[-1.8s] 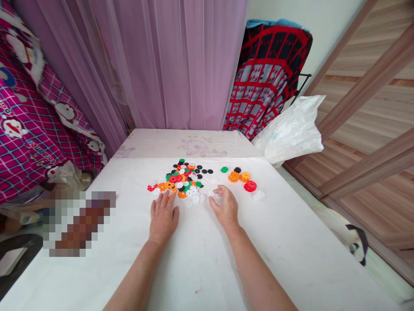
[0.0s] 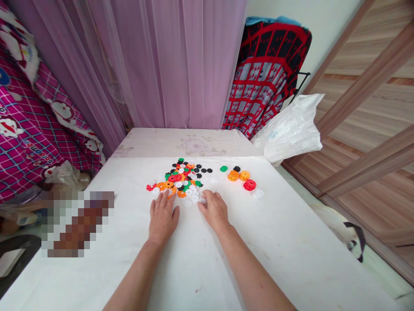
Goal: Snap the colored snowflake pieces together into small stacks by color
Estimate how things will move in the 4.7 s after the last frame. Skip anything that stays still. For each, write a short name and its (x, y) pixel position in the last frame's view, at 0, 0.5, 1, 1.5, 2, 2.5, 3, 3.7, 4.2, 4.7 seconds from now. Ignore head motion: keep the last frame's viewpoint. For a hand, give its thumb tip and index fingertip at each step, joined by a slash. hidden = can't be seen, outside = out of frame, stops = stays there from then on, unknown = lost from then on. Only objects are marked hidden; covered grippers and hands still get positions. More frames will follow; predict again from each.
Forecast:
white snowflake piece: (202, 198) (230, 193) (221, 191) stops
right hand: (202, 203)/(201, 195) (226, 192)/(233, 185) (219, 193)/(224, 184) (220, 196)/(224, 186) (219, 195)/(221, 187) (217, 195)/(221, 186) (217, 195)/(222, 185) (223, 206)/(221, 199) (223, 208)/(218, 204) (219, 208)/(214, 206)

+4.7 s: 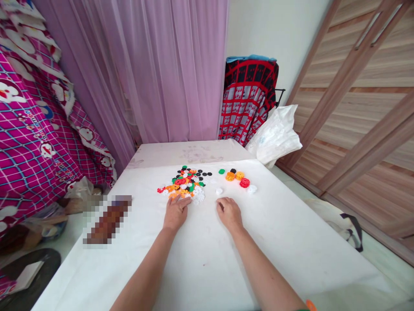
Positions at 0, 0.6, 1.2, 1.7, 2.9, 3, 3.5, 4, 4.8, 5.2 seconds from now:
white snowflake piece: hidden (196, 202) (198, 202) (221, 191) (219, 190) (219, 190) (219, 190) hidden hidden hidden
white snowflake piece: hidden hidden hidden hidden (202, 198) (202, 198) (209, 198) (225, 189) (219, 191) (219, 190)
left hand: (183, 205)/(191, 199) (180, 204)/(187, 196) (180, 195)/(183, 190) stops
right hand: (219, 204)/(215, 203) (196, 205)/(194, 201) (201, 205)/(200, 195) (221, 192)/(226, 184) (202, 201)/(204, 196) (203, 201)/(204, 196) (207, 199)/(207, 194) (224, 190)/(226, 187) (222, 192)/(222, 187) (206, 202)/(204, 196)

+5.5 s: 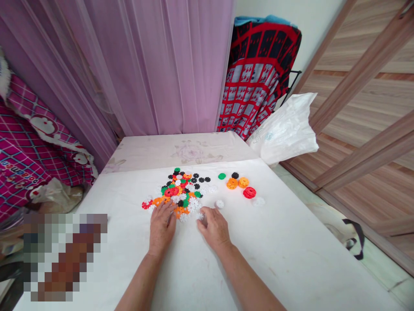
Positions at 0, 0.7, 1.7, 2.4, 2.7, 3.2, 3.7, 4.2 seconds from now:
white snowflake piece: (201, 216) (219, 205) (220, 205) (220, 205) (220, 205) (220, 205) (220, 205) hidden
white snowflake piece: hidden hidden (185, 218) (197, 217) (199, 222) (199, 221) (199, 221) (220, 204)
right hand: (202, 219)/(200, 213) (221, 206)/(224, 198) (186, 223)/(187, 216) (202, 221)/(195, 222) (211, 224)/(206, 225) (204, 224)/(200, 216) (202, 224)/(199, 215) (222, 205)/(227, 195)

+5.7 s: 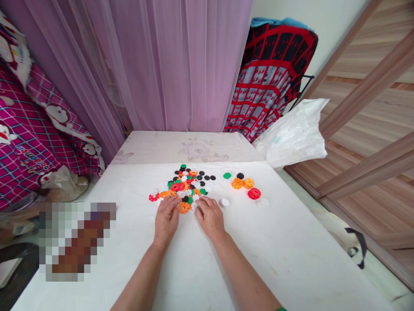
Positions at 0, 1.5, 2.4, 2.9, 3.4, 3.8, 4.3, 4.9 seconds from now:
white snowflake piece: (195, 206) (203, 213) (225, 202) (224, 203) hidden hidden hidden hidden
stack of white snowflake pieces: hidden hidden hidden (224, 204) (225, 202) (230, 201) (239, 201) (243, 201)
right hand: (199, 208)/(195, 202) (206, 219)/(203, 210) (227, 204)/(232, 192) (227, 210)/(224, 206) (218, 213)/(218, 205) (222, 211)/(223, 205) (230, 209)/(232, 205) (233, 208)/(235, 204)

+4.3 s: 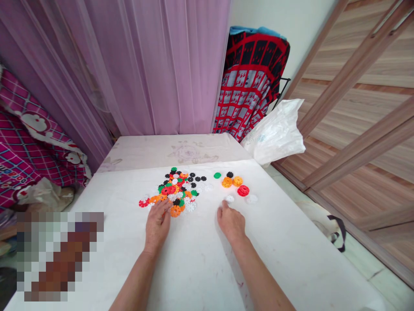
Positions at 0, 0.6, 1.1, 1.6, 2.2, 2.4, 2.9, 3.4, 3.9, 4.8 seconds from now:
stack of white snowflake pieces: (229, 200) (233, 200) (240, 201) (243, 201) stops
left hand: (168, 209)/(173, 205) (168, 210)/(173, 205) (168, 210)/(172, 205) (168, 210)/(173, 205) (168, 210)/(172, 205) (168, 210)/(172, 205) (168, 210)/(173, 205) (168, 210)/(173, 205) (165, 228)/(171, 221) (158, 207)/(161, 202)
right hand: (221, 209)/(223, 204) (224, 207)/(226, 203) (231, 209)/(233, 204) (236, 210)/(236, 205) (240, 212)/(238, 207) (241, 213)/(239, 208) (244, 213)/(244, 208) (235, 214)/(231, 212) (225, 217)/(222, 216) (192, 210)/(189, 203)

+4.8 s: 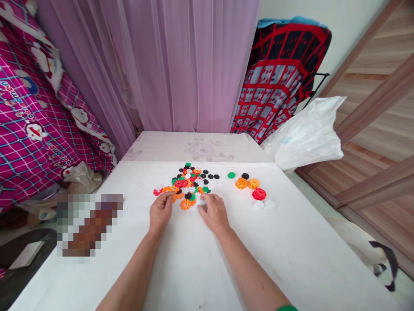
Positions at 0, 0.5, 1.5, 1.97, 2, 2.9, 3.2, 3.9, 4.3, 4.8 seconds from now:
white snowflake piece: (201, 202) (207, 198) (220, 208) (220, 202) (219, 201) hidden hidden hidden hidden hidden
white snowflake piece: hidden hidden hidden hidden hidden (204, 202) (223, 202) (220, 200) stops
right hand: (202, 205)/(200, 198) (211, 195)/(209, 194) (225, 212)/(223, 207) (220, 206)/(219, 197) (219, 205)/(219, 196) (204, 205)/(204, 200) (219, 200)/(221, 195) stops

